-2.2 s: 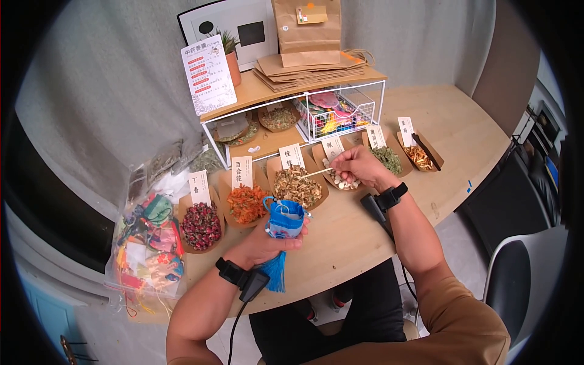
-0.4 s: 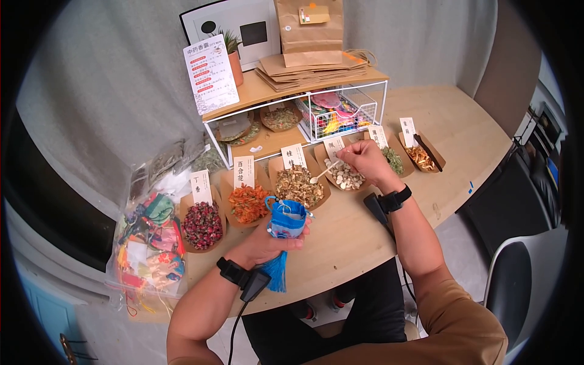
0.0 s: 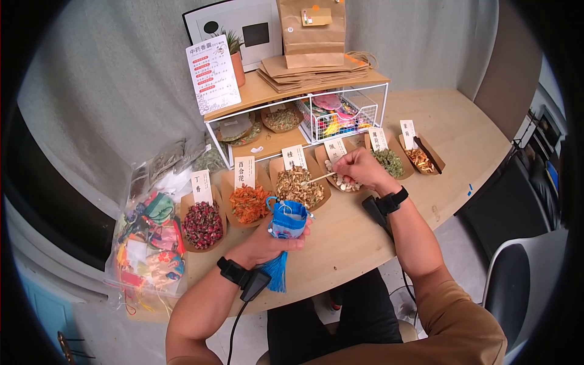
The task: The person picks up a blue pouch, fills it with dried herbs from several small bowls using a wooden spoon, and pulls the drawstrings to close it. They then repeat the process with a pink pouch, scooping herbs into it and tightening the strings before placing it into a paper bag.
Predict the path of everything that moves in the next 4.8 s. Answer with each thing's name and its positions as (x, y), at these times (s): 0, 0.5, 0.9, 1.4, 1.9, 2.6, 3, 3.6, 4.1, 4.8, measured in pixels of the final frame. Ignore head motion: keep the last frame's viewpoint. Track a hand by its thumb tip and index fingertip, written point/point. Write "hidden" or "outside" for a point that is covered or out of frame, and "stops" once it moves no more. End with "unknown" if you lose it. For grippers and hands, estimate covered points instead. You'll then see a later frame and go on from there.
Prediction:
small wooden spoon: (319, 178) (321, 180) (322, 179) (320, 176) (315, 182) (312, 170) (326, 167) (324, 177) (322, 177) hidden
right hand: (334, 168)/(338, 175) (338, 170)/(340, 175) (336, 168)/(341, 175) (337, 165)/(340, 171) (337, 165)/(335, 169) (336, 160)/(334, 163) (339, 153)/(338, 157) (336, 166)/(335, 171) (335, 164)/(336, 170) unknown

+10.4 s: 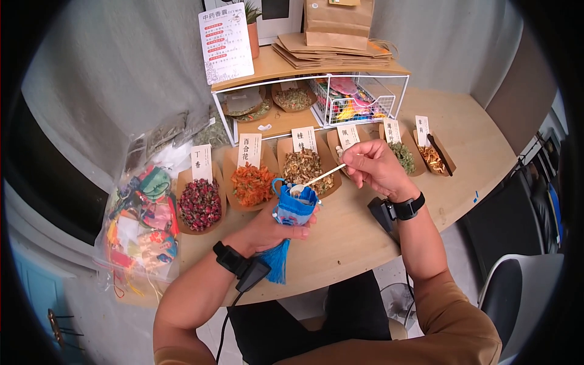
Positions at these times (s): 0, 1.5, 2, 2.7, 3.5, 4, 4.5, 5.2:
small wooden spoon: (321, 177) (328, 163) (329, 156) (324, 186) (333, 164) (330, 164) (329, 159) (321, 186)
right hand: (347, 157)/(342, 161) (345, 156)/(345, 162) (349, 150)/(347, 155) (349, 169)/(343, 170) (349, 154)/(352, 162) (345, 155)/(349, 166) (348, 151)/(348, 158) (345, 169)/(342, 171)

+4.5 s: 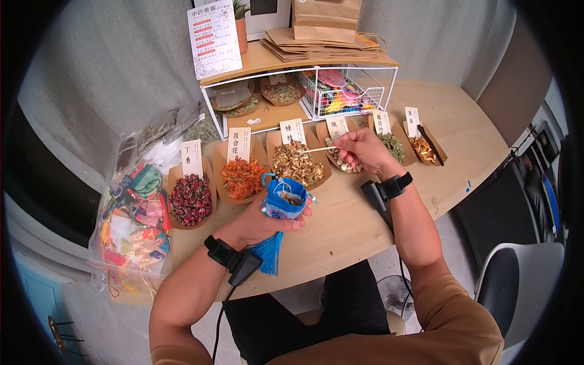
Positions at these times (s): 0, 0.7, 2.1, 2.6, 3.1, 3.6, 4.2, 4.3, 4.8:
small wooden spoon: (318, 150) (310, 176) (318, 159) (316, 156) (317, 153) (316, 146) (310, 175) (311, 170) (328, 152)
right hand: (337, 142)/(337, 149) (334, 158)/(331, 161) (331, 152)/(333, 160) (333, 148)/(330, 154) (334, 147)/(331, 152) (339, 142)/(333, 145) (336, 161)/(330, 160) (338, 154)/(332, 153) (341, 137)/(340, 141)

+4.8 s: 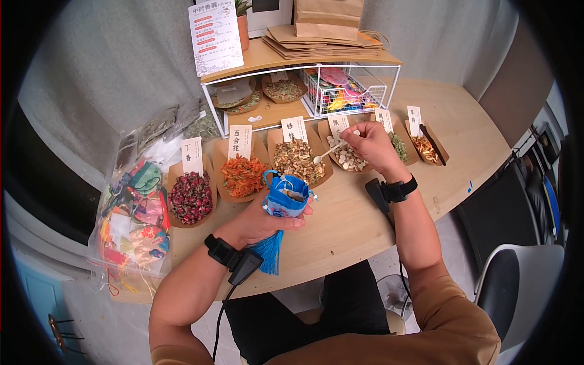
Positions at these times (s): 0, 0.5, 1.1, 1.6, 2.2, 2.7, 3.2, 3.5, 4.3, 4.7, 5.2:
small wooden spoon: (330, 151) (326, 151) (322, 158) (321, 154) (320, 145) (312, 171) (311, 165) (327, 140) (318, 160) stops
right hand: (343, 135)/(342, 140) (342, 134)/(340, 141) (336, 146)/(336, 153) (337, 143)/(333, 149) (341, 137)/(335, 141) (338, 151)/(329, 150) (340, 146)/(333, 140) (349, 126)/(345, 125) (332, 150)/(335, 158) (332, 148)/(332, 158) (333, 147)/(330, 155)

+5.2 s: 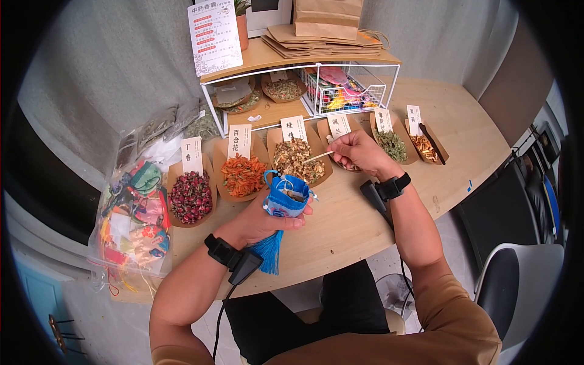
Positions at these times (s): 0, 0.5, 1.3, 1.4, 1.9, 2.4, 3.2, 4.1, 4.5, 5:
small wooden spoon: (318, 157) (317, 156) (319, 148) (319, 146) (313, 165) (309, 169) (316, 157) (316, 152) (316, 149) (316, 143)
right hand: (332, 146)/(330, 154) (334, 144)/(331, 152) (338, 139)/(333, 145) (339, 138)/(333, 143) (338, 149)/(331, 153) (337, 154)/(330, 150) (334, 152)/(332, 156) (333, 146)/(330, 152) (334, 143)/(331, 148) (339, 139)/(332, 141)

